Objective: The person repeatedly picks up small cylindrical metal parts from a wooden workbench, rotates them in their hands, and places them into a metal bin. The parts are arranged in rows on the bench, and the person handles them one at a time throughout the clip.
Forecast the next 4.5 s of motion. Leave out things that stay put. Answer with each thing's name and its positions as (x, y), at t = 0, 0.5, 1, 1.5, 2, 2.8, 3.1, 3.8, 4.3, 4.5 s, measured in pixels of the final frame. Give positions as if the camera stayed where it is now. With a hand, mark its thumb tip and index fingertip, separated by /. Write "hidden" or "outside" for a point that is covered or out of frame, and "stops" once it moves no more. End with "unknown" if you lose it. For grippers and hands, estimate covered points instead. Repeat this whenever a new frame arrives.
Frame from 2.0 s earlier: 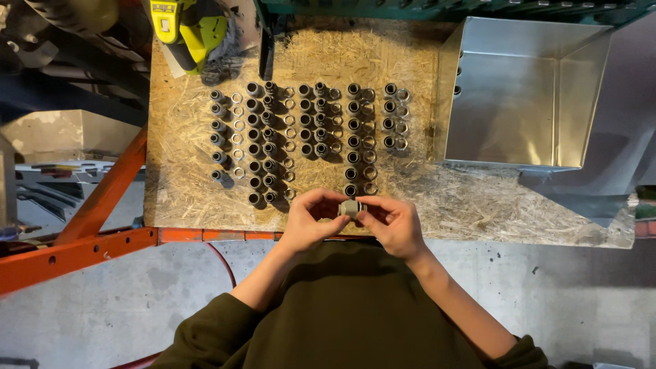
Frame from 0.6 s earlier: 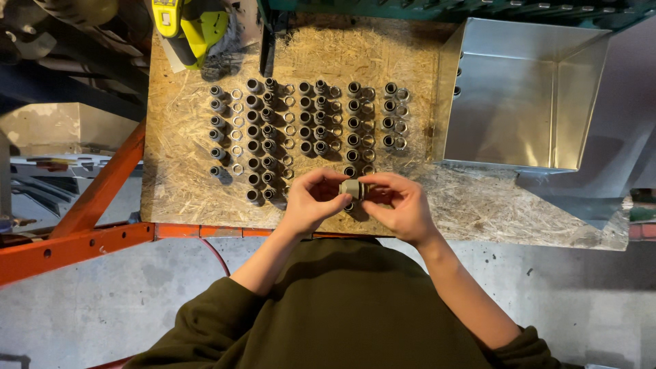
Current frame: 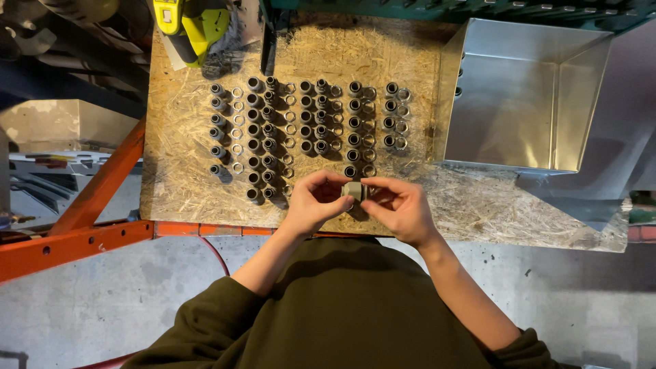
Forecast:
gray cylindrical threaded fitting: (353, 192) (354, 193) (354, 193) (354, 194) (355, 199) (356, 194) (359, 194) (364, 190) (384, 164) (384, 162)
silver metal locknut ring: (365, 192) (367, 193) (366, 193) (366, 195) (368, 199) (370, 195) (373, 194) (391, 191) (406, 172) (399, 169)
left hand: (357, 202)/(352, 183) (357, 200)/(352, 181) (359, 203)/(354, 183) (360, 203)/(355, 184) (359, 208)/(355, 190) (360, 202)/(355, 183) (366, 204)/(360, 184) (371, 200)/(364, 180) (383, 176)/(382, 157) (383, 173)/(379, 157)
right hand: (361, 200)/(361, 182) (360, 208)/(363, 182) (364, 203)/(362, 186) (364, 203)/(361, 186) (362, 212)/(362, 191) (363, 209)/(364, 188) (370, 201)/(371, 186) (381, 202)/(385, 187) (398, 176)/(408, 163) (391, 172)/(404, 171)

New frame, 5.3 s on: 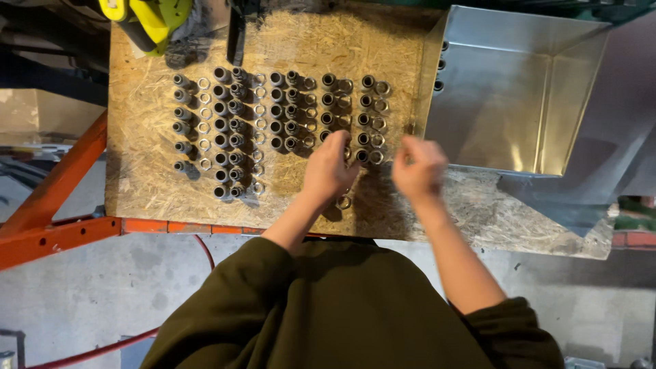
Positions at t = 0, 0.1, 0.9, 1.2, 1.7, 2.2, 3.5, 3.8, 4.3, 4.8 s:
gray cylindrical threaded fitting: (439, 86) (439, 86) (460, 107) (377, 181) (314, 211) (292, 213) (290, 219) (292, 217) (295, 219) (302, 218)
silver metal locknut ring: hidden hidden hidden hidden (330, 209) (313, 209) (313, 214) (314, 213) (317, 213) (323, 214)
left hand: (358, 166)/(348, 141) (349, 164)/(340, 139) (309, 183)/(304, 168) (329, 195)/(331, 172) (319, 220)/(317, 199) (304, 219)/(302, 197) (304, 223)/(302, 201) (304, 222)/(302, 200) (310, 223)/(306, 201) (316, 223)/(313, 201)
right hand: (402, 151)/(400, 139) (421, 140)/(417, 131) (447, 110)/(469, 100) (376, 185)/(386, 173) (328, 205)/(329, 197) (301, 219)/(304, 199) (305, 223)/(309, 198) (307, 225)/(312, 198) (313, 216)/(311, 203) (315, 223)/(318, 203)

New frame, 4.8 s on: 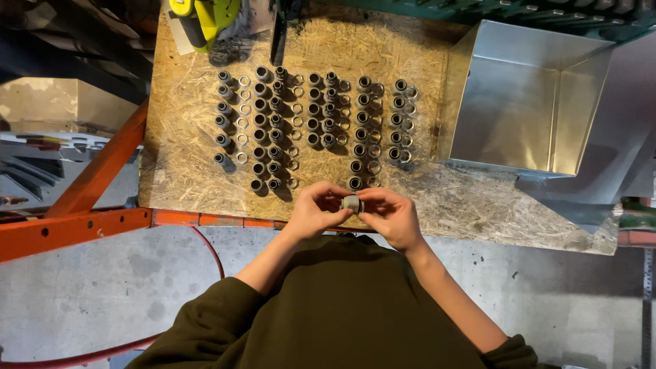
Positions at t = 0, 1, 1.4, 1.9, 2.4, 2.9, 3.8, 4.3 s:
gray cylindrical threaded fitting: (351, 204) (355, 200) (354, 200) (356, 197) (356, 199) (359, 197) (386, 177) (386, 174)
silver metal locknut ring: (361, 205) (367, 200) (367, 200) (369, 198) (368, 199) (371, 197) (413, 184) (401, 177)
left hand: (353, 214)/(350, 193) (358, 211)/(355, 191) (359, 208)/(355, 189) (360, 207)/(354, 188) (359, 206)/(354, 188) (361, 204)/(357, 187) (385, 184)/(388, 175) (384, 185)/(383, 173)
right hand: (355, 213)/(357, 194) (364, 204)/(362, 190) (366, 205)/(365, 188) (364, 209)/(369, 181) (361, 209)/(365, 191) (369, 208)/(371, 192) (400, 187)/(411, 173) (394, 181)/(400, 169)

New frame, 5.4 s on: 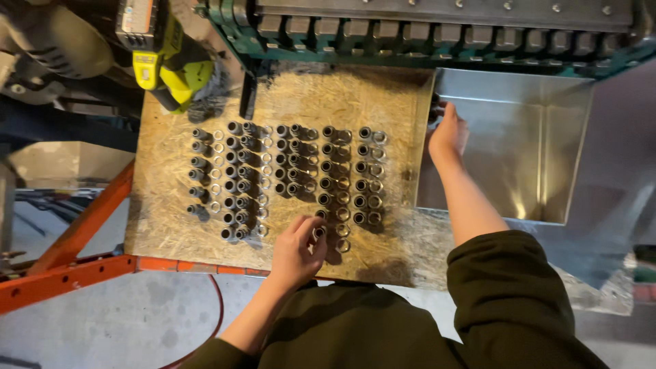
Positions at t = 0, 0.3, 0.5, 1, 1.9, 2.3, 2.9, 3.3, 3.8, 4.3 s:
gray threaded fitting with locknut: (438, 113) (441, 127) (450, 164) (303, 247) (271, 266) (268, 271) (264, 268) (265, 264) (258, 264) (267, 261)
left hand: (323, 238)/(326, 226) (311, 240)/(312, 224) (311, 235)/(312, 218) (313, 249)/(316, 229) (295, 264)/(293, 241) (298, 267)/(298, 243) (295, 265)/(295, 241) (295, 263)/(295, 239) (287, 261)/(281, 240) (295, 260)/(288, 239)
right hand: (441, 126)/(443, 113) (442, 136)/(449, 120) (438, 163)/(464, 154) (322, 240)/(330, 228) (298, 266)/(300, 246) (298, 260)/(296, 250) (286, 267)/(294, 245) (295, 256)/(293, 246) (288, 263)/(290, 237) (293, 257)/(292, 242)

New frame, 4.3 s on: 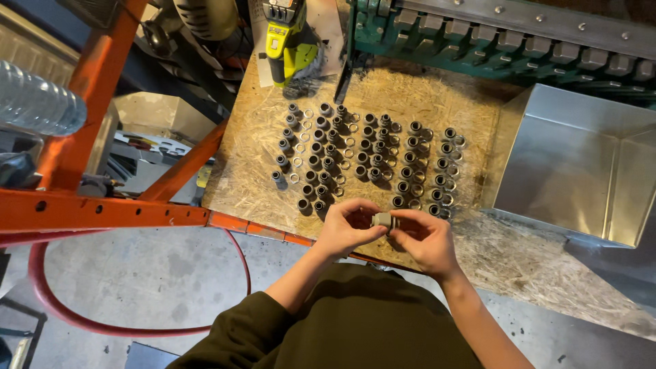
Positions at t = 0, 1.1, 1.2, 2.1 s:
gray threaded fitting with locknut: (383, 220) (409, 223) stops
left hand: (387, 231)/(380, 212) (412, 235)/(408, 214) (419, 236)/(414, 215) (410, 232)/(405, 212)
right hand: (386, 228)/(386, 215) (411, 235)/(420, 217) (413, 231)/(416, 216) (408, 233)/(417, 214)

